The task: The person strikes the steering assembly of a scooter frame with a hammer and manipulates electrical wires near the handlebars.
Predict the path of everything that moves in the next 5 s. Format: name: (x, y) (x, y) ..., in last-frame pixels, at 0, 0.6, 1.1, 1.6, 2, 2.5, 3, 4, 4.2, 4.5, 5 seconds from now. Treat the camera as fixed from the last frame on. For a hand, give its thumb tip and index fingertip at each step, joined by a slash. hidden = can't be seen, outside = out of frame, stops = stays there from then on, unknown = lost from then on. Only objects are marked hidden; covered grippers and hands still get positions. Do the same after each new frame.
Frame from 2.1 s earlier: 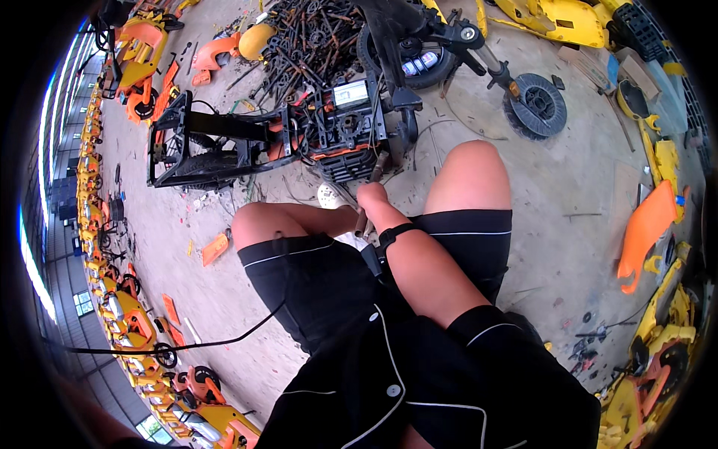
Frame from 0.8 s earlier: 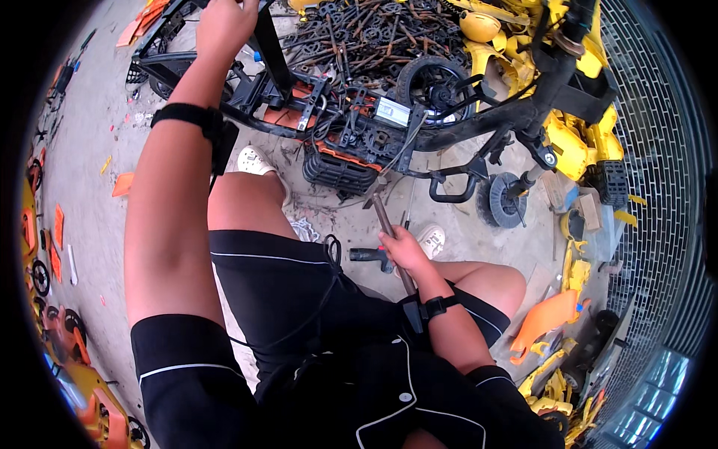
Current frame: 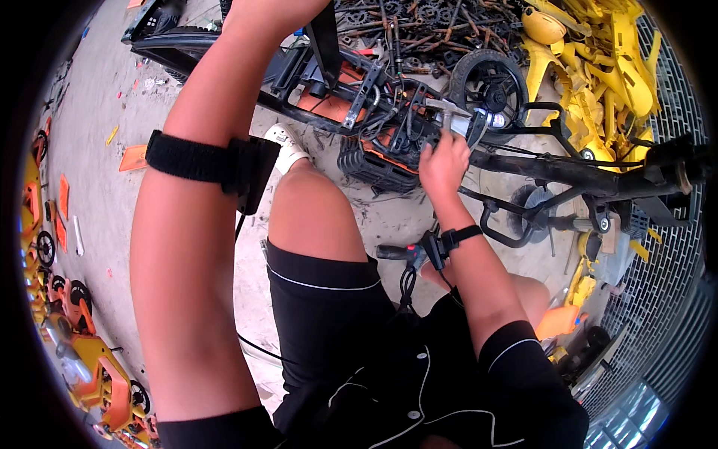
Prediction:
metal hammer: (447, 128) (445, 146) stops
black stripped scooter frame: (397, 126) (402, 104) (398, 102) (408, 103) (410, 107) (416, 94) (405, 86) (412, 93) (411, 94) (413, 93) (415, 88)
right hand: (424, 143)/(435, 130) (363, 110)/(370, 97) (362, 150)/(364, 149) (371, 243)/(372, 240) (360, 206)/(367, 199) (287, 114)/(319, 104) (273, 115)/(282, 112) (290, 132)/(299, 110) (288, 130)/(321, 108) (278, 132)/(293, 104) (283, 132)/(317, 98)

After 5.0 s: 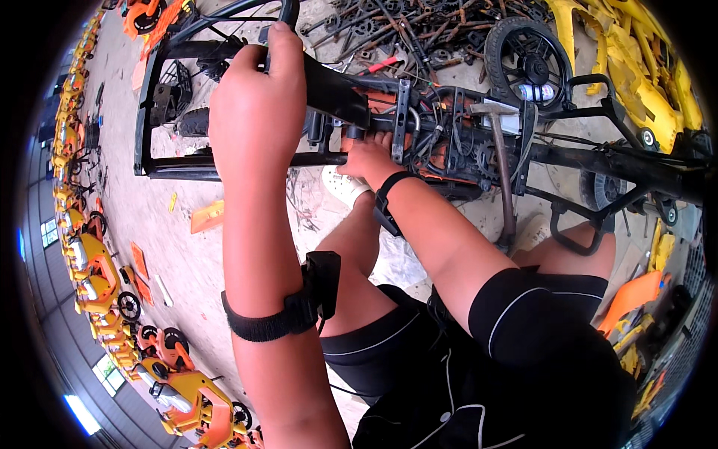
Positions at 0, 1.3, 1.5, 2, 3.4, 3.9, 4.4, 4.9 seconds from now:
black stripped scooter frame: (447, 134) (443, 130) (441, 131) (440, 128) (435, 129) (439, 130) (431, 130) (438, 127)
right hand: (340, 172)/(361, 128) (352, 158)/(373, 130) (354, 159)/(368, 136) (354, 161)/(362, 133) (346, 171)/(358, 128) (347, 167)/(366, 128) (355, 159)/(364, 134) (354, 161)/(364, 138)

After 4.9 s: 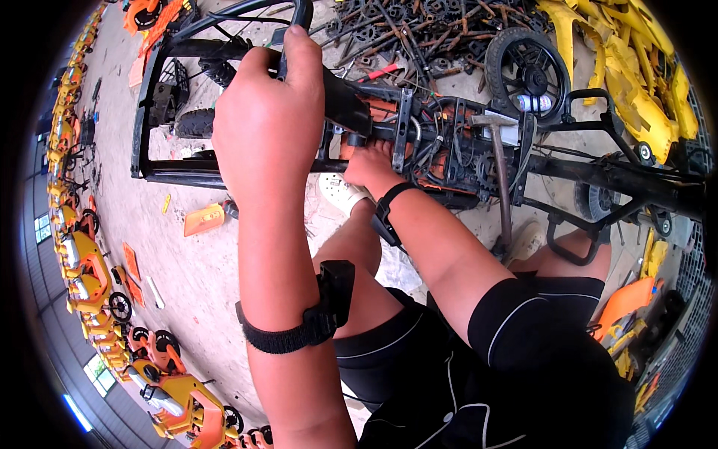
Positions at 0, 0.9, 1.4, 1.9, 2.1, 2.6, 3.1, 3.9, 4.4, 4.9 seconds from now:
black stripped scooter frame: (448, 143) (455, 146) (455, 145) (448, 144) (447, 144) (444, 143) (450, 145) (446, 147) (457, 157) (464, 180)
left hand: (300, 35)/(276, 73) (298, 33)/(270, 65) (295, 32)/(274, 70) (300, 33)/(273, 68) (301, 33)/(275, 73) (300, 34)/(273, 70) (299, 34)/(272, 67) (293, 35)/(273, 70) (297, 29)/(272, 62) (291, 33)/(266, 55)
right hand: (352, 169)/(362, 146) (356, 168)/(361, 150) (356, 171)/(365, 155) (353, 158)/(363, 155) (353, 160)/(360, 159) (348, 152)/(360, 147) (352, 180)/(346, 154) (341, 169)/(344, 158) (375, 197)/(365, 180) (489, 210)/(496, 205)

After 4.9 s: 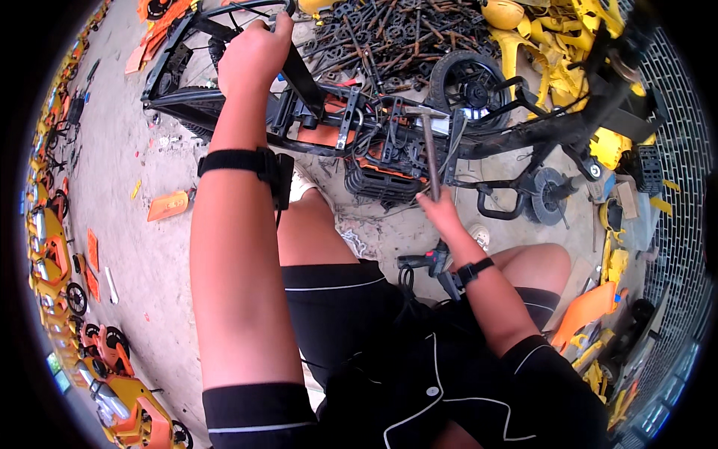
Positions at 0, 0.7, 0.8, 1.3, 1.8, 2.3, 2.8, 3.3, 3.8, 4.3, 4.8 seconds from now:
metal hammer: (432, 155) (476, 208) (457, 222) (463, 221) (441, 215) (457, 205) (456, 212) (460, 207) (454, 209) stops
left hand: (284, 18)/(264, 35) (297, 35)/(269, 32) (294, 36)/(261, 27) (275, 47)/(251, 47) (279, 43)/(263, 47) (277, 45)/(265, 51) (279, 42)/(267, 51) (272, 43)/(261, 51) (289, 45)/(276, 55) stops
right hand: (423, 191)/(431, 189) (458, 234)/(460, 232) (449, 241)/(451, 247) (452, 239)/(454, 247) (428, 222)/(428, 229) (447, 211)/(443, 219) (447, 216)/(444, 225) (449, 220)/(451, 228) (441, 221)/(442, 229) stops

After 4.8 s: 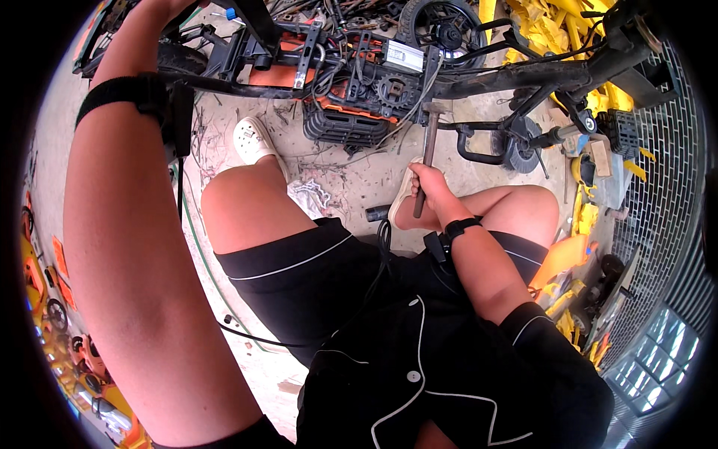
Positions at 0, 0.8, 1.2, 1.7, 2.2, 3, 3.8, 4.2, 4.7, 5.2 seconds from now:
metal hammer: (429, 152) (411, 149) (404, 156) (404, 158) (420, 152) (397, 161) (404, 158) (408, 160) (417, 152) (450, 140)
black stripped scooter frame: (358, 76) (353, 75) (352, 74) (353, 74) (350, 77) (352, 79) (346, 81) stops
right hand: (411, 163)/(415, 174) (397, 164)/(399, 174) (393, 172)/(395, 181) (392, 177)/(395, 185) (398, 169)/(401, 182) (385, 181)/(390, 189) (397, 177)/(402, 187) (396, 178)/(399, 187) (404, 168)/(408, 178) (423, 133)/(426, 152)

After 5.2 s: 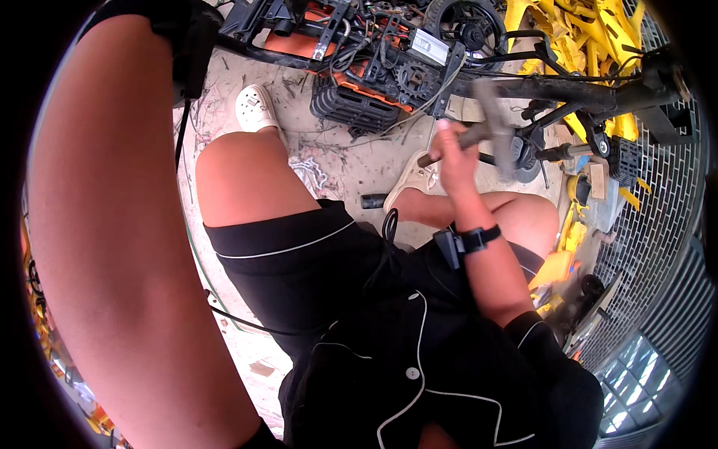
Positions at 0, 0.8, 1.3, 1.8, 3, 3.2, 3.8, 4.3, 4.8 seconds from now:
metal hammer: (469, 138) (417, 149) (432, 131) (410, 144) (409, 139) (413, 137) (418, 138) (420, 131) (402, 141)
black stripped scooter frame: (376, 57) (382, 57) (382, 57) (392, 55) stops
right hand: (443, 126)/(442, 147) (408, 153)/(408, 161) (416, 132)/(418, 146) (401, 148)/(403, 157) (398, 142)/(397, 151) (403, 138)/(404, 147) (403, 137)/(404, 149) (406, 130)/(405, 141) (396, 143)/(398, 150)

